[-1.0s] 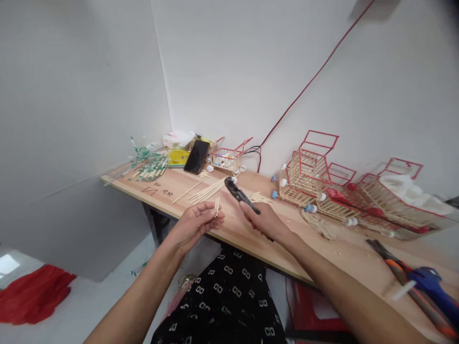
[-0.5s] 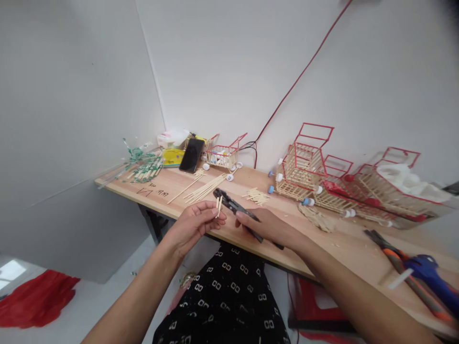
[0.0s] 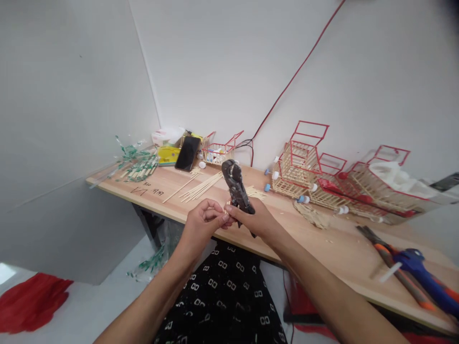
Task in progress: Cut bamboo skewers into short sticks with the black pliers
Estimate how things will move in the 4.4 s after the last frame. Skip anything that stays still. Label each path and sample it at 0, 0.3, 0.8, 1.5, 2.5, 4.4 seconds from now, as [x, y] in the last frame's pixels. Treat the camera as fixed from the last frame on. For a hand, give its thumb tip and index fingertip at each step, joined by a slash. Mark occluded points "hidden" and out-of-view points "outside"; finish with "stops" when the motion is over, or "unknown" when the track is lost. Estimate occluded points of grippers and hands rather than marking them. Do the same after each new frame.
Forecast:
black pliers: [237, 191] [244, 190] [241, 192] [241, 192] [304, 192] [297, 190]
left hand: [232, 214]/[222, 212] [231, 218]/[228, 213] [231, 223]/[226, 218] [229, 218]/[225, 216] [233, 192]/[233, 193] [220, 170]/[220, 180]
right hand: [227, 208]/[229, 209] [230, 203]/[235, 213] [228, 207]/[234, 215] [231, 208]/[236, 214] [290, 192]/[286, 197] [283, 195]/[286, 207]

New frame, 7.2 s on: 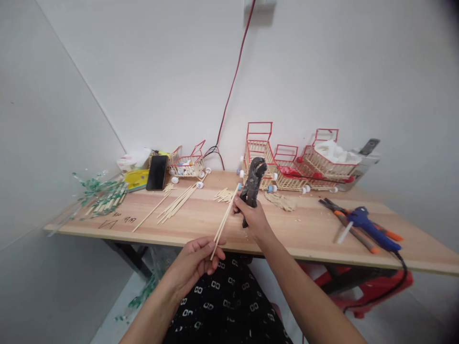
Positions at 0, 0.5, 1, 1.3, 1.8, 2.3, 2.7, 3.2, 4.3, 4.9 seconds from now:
black pliers: [252, 187] [255, 187] [252, 186] [263, 184] [267, 185] [267, 186] [266, 188] [267, 192] [269, 206] [272, 208]
bamboo skewer: [224, 223] [227, 224] [227, 227] [230, 223] [233, 220] [233, 221] [235, 222] [237, 222] [239, 230] [238, 227]
bamboo skewer: [223, 221] [225, 222] [226, 225] [229, 221] [232, 218] [232, 219] [234, 221] [236, 220] [237, 228] [237, 225]
left hand: [219, 242]/[226, 243] [222, 244]/[227, 245] [222, 244]/[228, 246] [217, 243]/[228, 242] [221, 248]/[228, 237] [222, 246]/[227, 242] [224, 249]/[229, 253] [224, 250]/[227, 255] [227, 252]/[229, 263] [221, 242]/[218, 257]
right hand: [234, 197]/[235, 198] [235, 195]/[237, 198] [236, 196]/[241, 208] [244, 193]/[247, 202] [247, 193]/[250, 199] [248, 195]/[250, 201] [248, 197]/[251, 206] [250, 200]/[252, 210] [251, 209]/[253, 217] [253, 208]/[255, 216]

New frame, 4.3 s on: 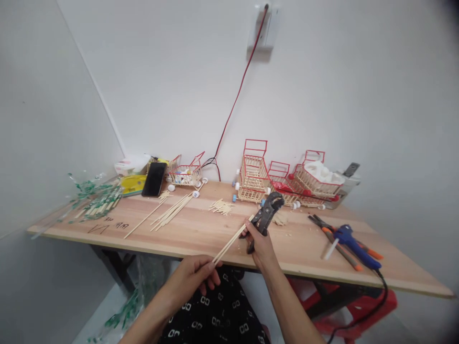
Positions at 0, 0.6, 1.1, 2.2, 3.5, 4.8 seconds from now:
black pliers: [263, 219] [265, 222] [269, 220] [264, 221] [235, 212] [240, 217]
bamboo skewer: [233, 241] [233, 238] [234, 235] [230, 240] [197, 246] [204, 235]
bamboo skewer: [232, 239] [232, 236] [233, 233] [228, 238] [195, 244] [203, 233]
left hand: [220, 263]/[221, 275] [215, 253]/[211, 268] [212, 252]/[215, 250] [246, 232]/[243, 238] [216, 229]/[212, 238] [212, 231]/[212, 236]
right hand: [246, 221]/[247, 229] [248, 220]/[249, 228] [250, 220]/[252, 226] [246, 223]/[246, 228] [217, 220]/[220, 230] [225, 224]/[227, 231]

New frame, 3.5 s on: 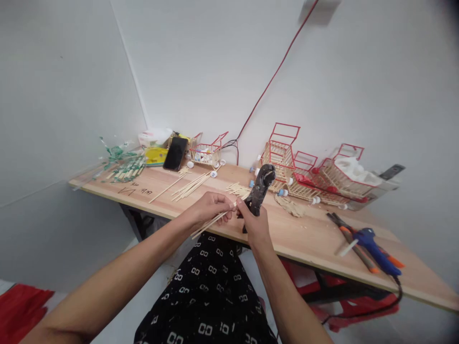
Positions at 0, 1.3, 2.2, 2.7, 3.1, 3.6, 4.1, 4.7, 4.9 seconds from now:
black pliers: [257, 194] [261, 200] [245, 199] [252, 199] [253, 197] [255, 196] [256, 197] [280, 195] [288, 201]
bamboo skewer: [217, 219] [224, 210] [219, 212] [226, 214] [226, 213] [226, 210] [227, 210] [226, 197] [235, 194]
bamboo skewer: [215, 217] [223, 209] [219, 210] [226, 211] [226, 208] [226, 207] [227, 208] [227, 196] [235, 192]
left hand: [238, 207]/[233, 214] [231, 208]/[231, 213] [238, 212]/[234, 217] [224, 214]/[222, 219] [216, 218]/[216, 214] [209, 210]/[212, 211] [212, 211]/[213, 204] [204, 205]/[203, 201] [211, 210]/[211, 205]
right hand: [238, 199]/[239, 209] [245, 204]/[244, 211] [242, 212]/[240, 214] [246, 212]/[245, 212] [248, 211]/[246, 211] [249, 210]/[247, 210] [249, 210]/[248, 210] [263, 200]/[262, 197] [274, 196]/[268, 194]

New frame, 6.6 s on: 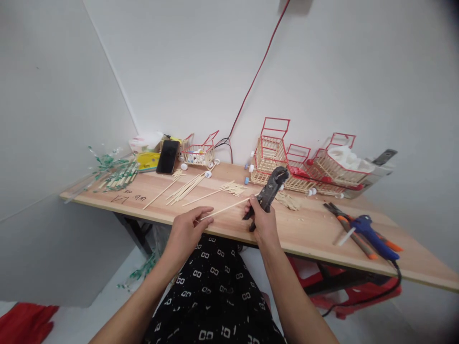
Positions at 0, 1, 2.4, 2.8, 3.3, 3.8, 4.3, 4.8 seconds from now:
black pliers: [266, 196] [277, 203] [247, 234] [245, 235] [251, 230] [260, 226] [250, 227] [245, 231]
bamboo skewer: [227, 207] [235, 208] [205, 218] [212, 217] [226, 214] [231, 209] [222, 215] [221, 218]
left hand: [211, 217]/[213, 209] [209, 218]/[208, 214] [226, 215]/[231, 212] [229, 218]/[233, 215] [209, 202]/[214, 201] [202, 209]/[207, 211] [217, 219]/[218, 216] [219, 221]/[223, 223]
right hand: [250, 194]/[250, 204] [257, 200]/[257, 207] [245, 232]/[235, 241] [242, 231]/[234, 245] [247, 230]/[244, 245] [256, 226]/[254, 242] [246, 230]/[248, 247] [241, 232]/[242, 249]

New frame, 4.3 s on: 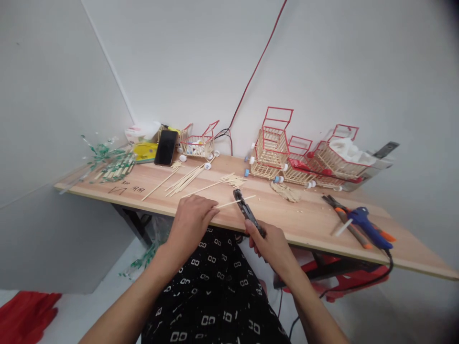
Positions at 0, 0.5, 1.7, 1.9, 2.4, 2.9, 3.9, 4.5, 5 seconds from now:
black pliers: [250, 218] [245, 222] [281, 210] [279, 211] [279, 210] [278, 209] [281, 209] stops
bamboo skewer: [222, 206] [221, 209] [249, 202] [248, 203] [248, 203] [248, 202] [192, 174] [194, 164] [201, 172]
bamboo skewer: [205, 188] [205, 188] [205, 188] [205, 188] [205, 188] [205, 188] [210, 179] [199, 169] [203, 172]
left hand: [217, 210]/[218, 207] [219, 212]/[223, 214] [251, 203]/[251, 204] [250, 203]/[251, 204] [249, 203]/[251, 204] [249, 203]/[251, 205] [195, 185]/[197, 187] [203, 173]/[203, 175] [205, 184]/[207, 189]
right hand: [246, 221]/[247, 237] [242, 223]/[242, 240] [272, 201]/[285, 226] [270, 200]/[283, 224] [269, 200]/[283, 223] [269, 199]/[285, 221] [277, 201]/[284, 224] [279, 198]/[282, 222] [282, 200]/[281, 223]

